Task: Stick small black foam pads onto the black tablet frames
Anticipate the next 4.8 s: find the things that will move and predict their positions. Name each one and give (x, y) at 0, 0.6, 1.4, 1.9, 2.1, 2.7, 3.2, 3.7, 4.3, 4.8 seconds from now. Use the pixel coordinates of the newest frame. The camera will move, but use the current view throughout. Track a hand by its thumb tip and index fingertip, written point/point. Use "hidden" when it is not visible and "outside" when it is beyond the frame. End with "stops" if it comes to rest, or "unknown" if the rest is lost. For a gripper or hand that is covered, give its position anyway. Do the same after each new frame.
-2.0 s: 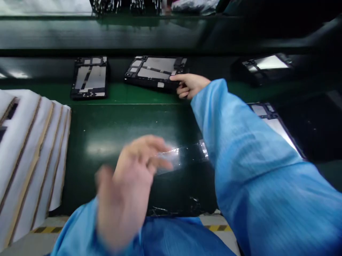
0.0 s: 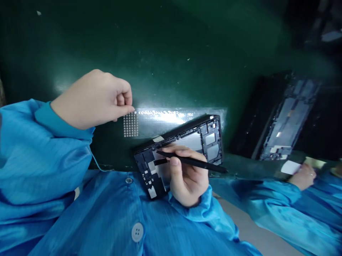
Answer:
black tweezers: (192, 161) (179, 101) (204, 144) (200, 157) (195, 111) (162, 95) (234, 139) (241, 146) (162, 104) (245, 139)
left hand: (133, 109)/(125, 111) (132, 115)/(127, 112) (130, 113)/(124, 114) (129, 111)/(123, 114) (131, 114)/(124, 114) (132, 114)/(124, 113) (130, 111)/(119, 110) (130, 113)/(118, 111) (130, 114)/(124, 113) (132, 112)/(119, 110)
right hand: (175, 160)/(177, 155) (153, 116)/(150, 111) (184, 140)/(183, 135) (175, 153)/(178, 148) (161, 124)/(158, 117) (143, 108)/(144, 107) (211, 135)/(212, 131) (207, 136)/(211, 127) (142, 114)/(139, 112) (225, 135)/(227, 131)

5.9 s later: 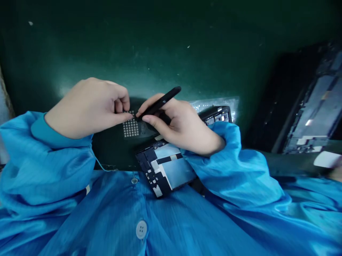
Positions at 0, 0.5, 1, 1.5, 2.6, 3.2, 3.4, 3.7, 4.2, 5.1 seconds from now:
black tablet frame: (182, 153) (186, 151) (181, 147) (166, 144) outside stops
black tablet frame: hidden hidden hidden hidden outside (211, 141) (190, 159) (183, 152) stops
black tweezers: (159, 103) (288, 163) (273, 181) (238, 187) hidden outside outside (159, 109) (159, 106) (186, 118)
clear sheet of small foam pads: (180, 117) (161, 112) (161, 112) (161, 112) (161, 112) (161, 112) (161, 112) (180, 118) stops
left hand: (128, 116)/(124, 114) (167, 149)/(160, 117) (184, 166)/(168, 125) (176, 161)/(177, 130) (163, 106)/(175, 73) (205, 158)/(191, 133) (181, 143)/(177, 134) (125, 113)/(123, 113) (123, 114)/(125, 114) (129, 116)/(124, 114)
right hand: (142, 116)/(137, 114) (277, 158)/(277, 160) (244, 170)/(249, 169) (224, 186)/(225, 187) outside outside/(272, 237) (286, 244)/(241, 201) (141, 121)/(140, 115) (141, 122)/(141, 118) (152, 130)/(150, 125)

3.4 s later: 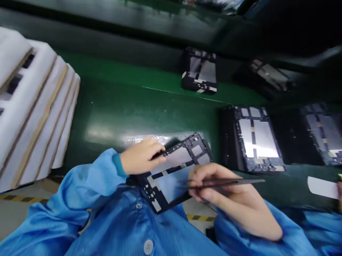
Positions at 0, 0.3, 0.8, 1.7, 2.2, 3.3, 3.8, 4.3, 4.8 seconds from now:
black tablet frame: (175, 172) (170, 166) stops
black tweezers: (224, 183) (150, 136) (149, 134) (161, 139) (151, 137) (153, 138) (152, 140) (200, 144) (184, 137)
clear sheet of small foam pads: (156, 144) (170, 146) (172, 146) (170, 145) (171, 145) (170, 146) (170, 146) (165, 146) (164, 146)
left hand: (164, 156)/(163, 152) (131, 140)/(130, 139) (130, 140)/(131, 141) (133, 142)/(130, 140) (132, 141)/(131, 140) (133, 140)/(130, 140) (133, 141)/(130, 141) (132, 140)/(127, 139) (131, 143)/(126, 139)
right hand: (199, 186)/(190, 178) (140, 142)/(139, 139) (140, 143)/(140, 141) (146, 146)/(144, 143) (140, 144)/(138, 143) (143, 148)/(141, 145) (141, 147)/(139, 145) (185, 144)/(186, 142) (172, 140)/(172, 138)

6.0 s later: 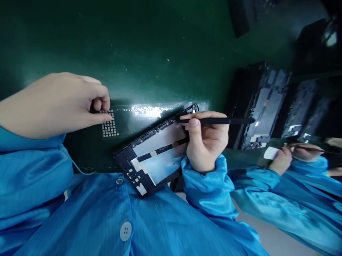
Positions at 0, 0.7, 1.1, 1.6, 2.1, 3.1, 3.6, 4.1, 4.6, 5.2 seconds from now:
black tablet frame: (161, 150) (161, 150) (161, 150) (170, 148) (161, 145) outside (233, 1) stops
black tablet frame: hidden hidden hidden hidden hidden hidden (215, 44) (171, 162) (157, 161) (157, 161)
black tweezers: (215, 121) (133, 118) (136, 117) (240, 159) (234, 162) hidden hidden hidden (130, 91) (128, 91)
clear sheet of small foam pads: (154, 117) (159, 119) (160, 118) (150, 114) (150, 114) (150, 114) (150, 114) (150, 114) (161, 120) (162, 122)
left hand: (109, 115)/(99, 111) (107, 118)/(104, 114) (107, 116)/(103, 112) (164, 163)/(151, 125) (163, 165)/(150, 121) (154, 90)/(164, 18) (149, 65)/(139, 48) (163, 171)/(165, 143) (103, 104)/(102, 108) (114, 109)/(106, 111)
right hand: (189, 119)/(192, 118) (116, 131)/(116, 126) (117, 133)/(120, 129) (218, 157)/(221, 154) (208, 156)/(216, 155) outside unknown

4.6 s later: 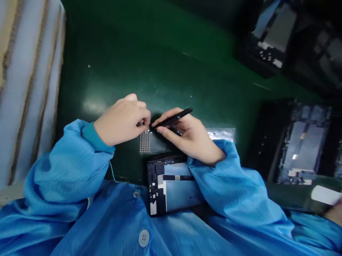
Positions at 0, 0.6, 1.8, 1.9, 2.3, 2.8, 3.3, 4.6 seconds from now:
black tweezers: (172, 119) (172, 119) (174, 123) (174, 123) (217, 168) (208, 183) (173, 123) (228, 149)
left hand: (142, 124)/(140, 127) (152, 129)/(143, 129) (146, 127)/(143, 129) (147, 128)/(143, 129) (146, 127)/(143, 130) (151, 127)/(144, 131) (146, 127)/(143, 129) (147, 127)/(141, 127)
right hand: (154, 129)/(154, 124) (157, 131)/(158, 128) (156, 132)/(155, 126) (156, 132)/(154, 127) (195, 161)/(200, 158) (184, 172)/(189, 167) (157, 133)/(153, 129) (196, 148)/(195, 143)

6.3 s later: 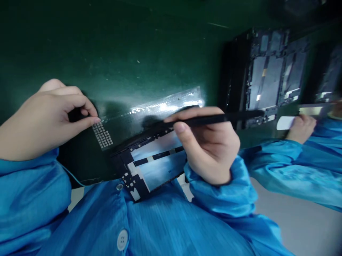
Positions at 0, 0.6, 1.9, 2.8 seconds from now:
black tablet frame: (159, 156) (159, 156) (173, 154) outside
black tweezers: (214, 119) (120, 115) (209, 186) hidden
right hand: (168, 125)/(167, 120) (108, 127)/(104, 126) (195, 183)/(195, 183) outside

